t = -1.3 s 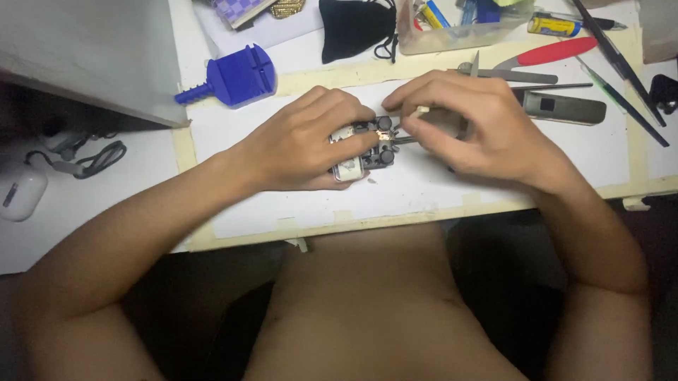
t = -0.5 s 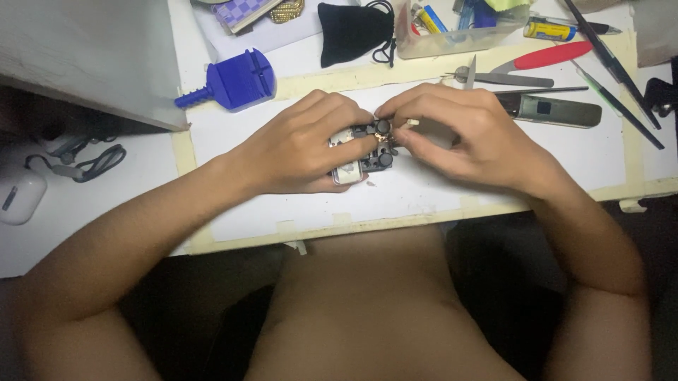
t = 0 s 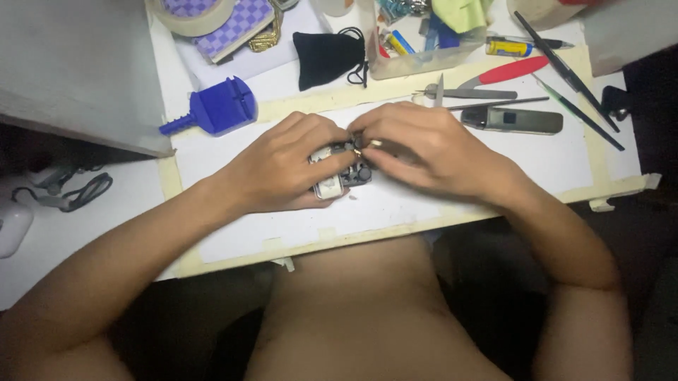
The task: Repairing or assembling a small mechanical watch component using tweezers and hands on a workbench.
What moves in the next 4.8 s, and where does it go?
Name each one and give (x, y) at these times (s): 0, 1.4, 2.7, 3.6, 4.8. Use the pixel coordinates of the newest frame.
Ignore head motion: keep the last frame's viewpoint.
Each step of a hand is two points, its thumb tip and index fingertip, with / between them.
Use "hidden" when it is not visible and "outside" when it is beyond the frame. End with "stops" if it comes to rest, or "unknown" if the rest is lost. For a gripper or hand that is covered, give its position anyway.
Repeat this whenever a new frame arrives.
small gold watch part: (375, 143) (366, 152) (362, 155) stops
left hand: (350, 187)/(351, 156) (353, 192)/(363, 148) (355, 191)/(357, 155) (355, 153)/(349, 154) (353, 153)/(346, 156)
right hand: (365, 155)/(365, 145) (367, 159)/(378, 149) (369, 152)/(368, 150) (369, 156)/(371, 159) (368, 153)/(372, 159)

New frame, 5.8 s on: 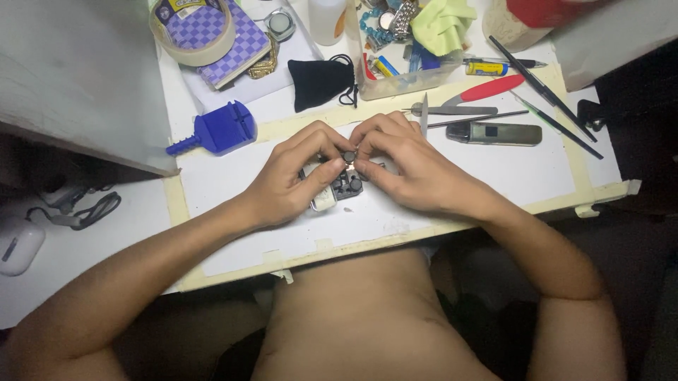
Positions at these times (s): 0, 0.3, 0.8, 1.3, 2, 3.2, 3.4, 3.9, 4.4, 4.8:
right hand: (361, 166)/(364, 170) (360, 165)/(364, 170) (359, 165)/(363, 170) (357, 161)/(363, 167) (357, 163)/(362, 168) (357, 164)/(361, 167) (356, 163)/(360, 167) (358, 170)/(363, 170) (362, 167)/(361, 172) (375, 139)/(380, 138)

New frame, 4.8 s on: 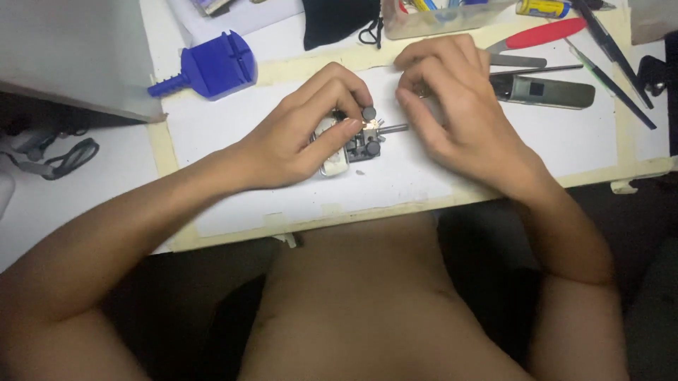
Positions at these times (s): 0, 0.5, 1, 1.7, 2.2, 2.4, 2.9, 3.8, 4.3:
flat pointed metal file: (476, 69) (476, 69) (457, 99) (452, 97) (419, 133) (412, 141) (387, 139) (382, 138) (378, 140)
right hand: (403, 93)/(409, 93) (506, 49)/(500, 54) (442, 131)/(438, 124) (421, 122)/(429, 127) (411, 182)/(399, 164) (411, 191)/(398, 168) (381, 180)/(377, 166) (383, 166)/(384, 157) (376, 168)/(377, 156)

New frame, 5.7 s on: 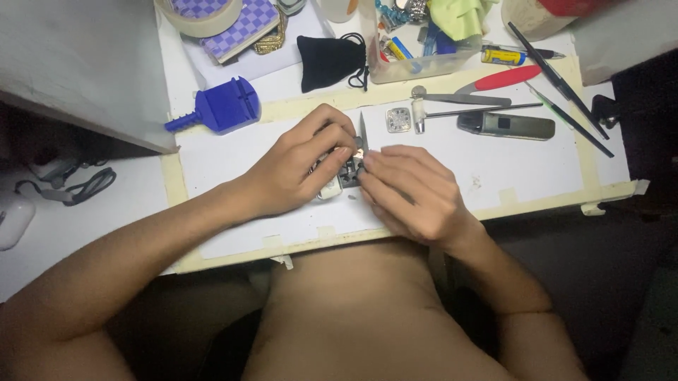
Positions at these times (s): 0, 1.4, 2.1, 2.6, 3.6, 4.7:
flat pointed metal file: (367, 162) (409, 204) hidden hidden hidden (410, 187)
right hand: (361, 190)/(360, 183) (383, 221)/(381, 206) (373, 177)/(364, 168) (375, 172)/(364, 162) (378, 162)/(368, 149) (388, 194)/(381, 175)

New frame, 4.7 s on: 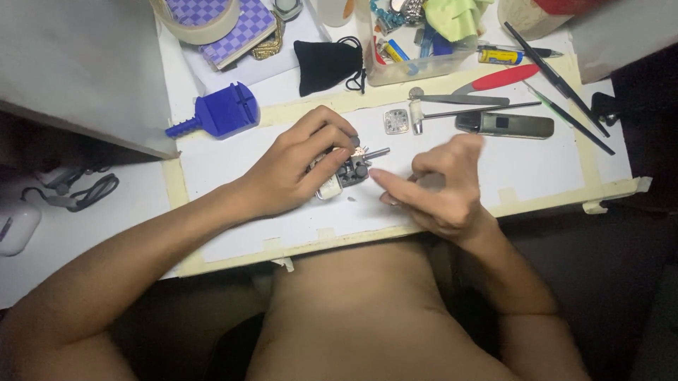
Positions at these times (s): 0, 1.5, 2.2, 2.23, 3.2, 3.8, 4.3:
flat pointed metal file: (407, 187) (370, 167) (370, 167) (369, 168) (371, 163) (369, 169) (372, 171)
right hand: (386, 195)/(378, 176) (368, 184)/(364, 181) (374, 186)/(364, 177) (374, 186)/(363, 177) (379, 191)/(367, 182) (375, 199)/(366, 193) (381, 202)/(371, 198)

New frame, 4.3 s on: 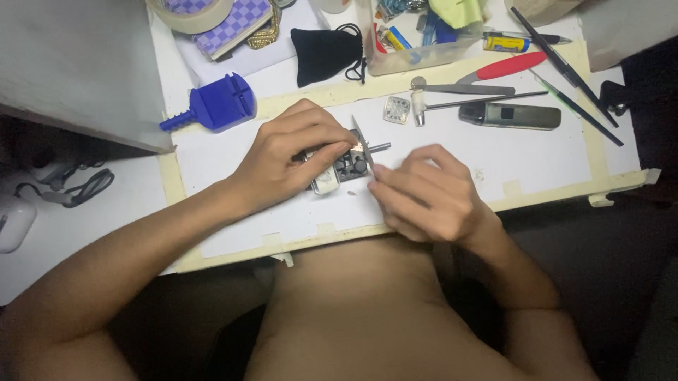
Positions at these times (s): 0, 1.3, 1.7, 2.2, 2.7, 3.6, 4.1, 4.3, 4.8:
flat pointed metal file: (372, 166) (368, 162) (366, 154) (367, 161) (367, 165) stops
right hand: (381, 199)/(371, 194) (377, 194)/(366, 189) (370, 187)/(360, 181) (374, 195)/(363, 190) (373, 198)/(363, 192) stops

